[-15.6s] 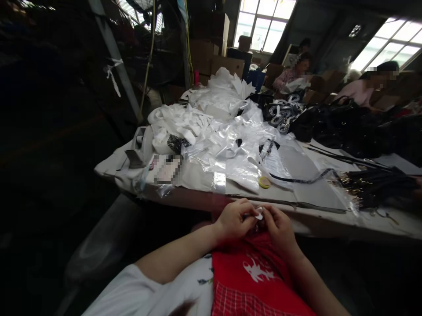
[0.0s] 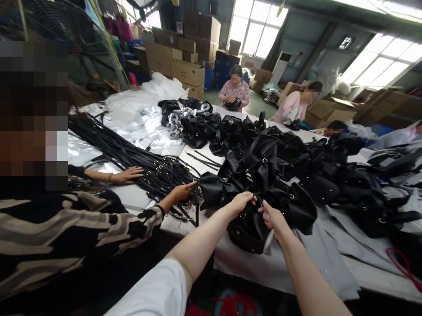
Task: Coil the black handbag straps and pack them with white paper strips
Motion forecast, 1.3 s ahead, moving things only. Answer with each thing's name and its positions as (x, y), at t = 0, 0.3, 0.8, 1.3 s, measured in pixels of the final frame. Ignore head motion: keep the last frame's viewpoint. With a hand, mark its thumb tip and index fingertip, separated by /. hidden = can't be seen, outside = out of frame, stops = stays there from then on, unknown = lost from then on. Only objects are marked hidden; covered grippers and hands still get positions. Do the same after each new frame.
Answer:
left hand: (253, 196)/(257, 201) (253, 196)/(256, 203) (252, 196)/(255, 202) (255, 200)/(253, 209)

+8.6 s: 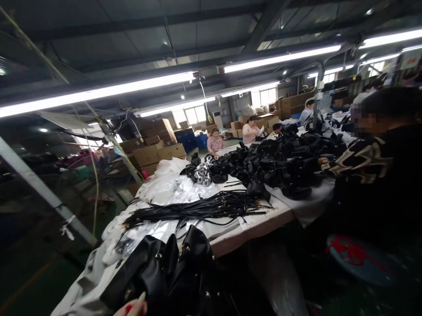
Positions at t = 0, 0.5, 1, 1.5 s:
bunch of black handbags with red tie: hidden (255, 152) (273, 151) (271, 156)
thread snips with white handle: hidden hidden (290, 144) (275, 145)

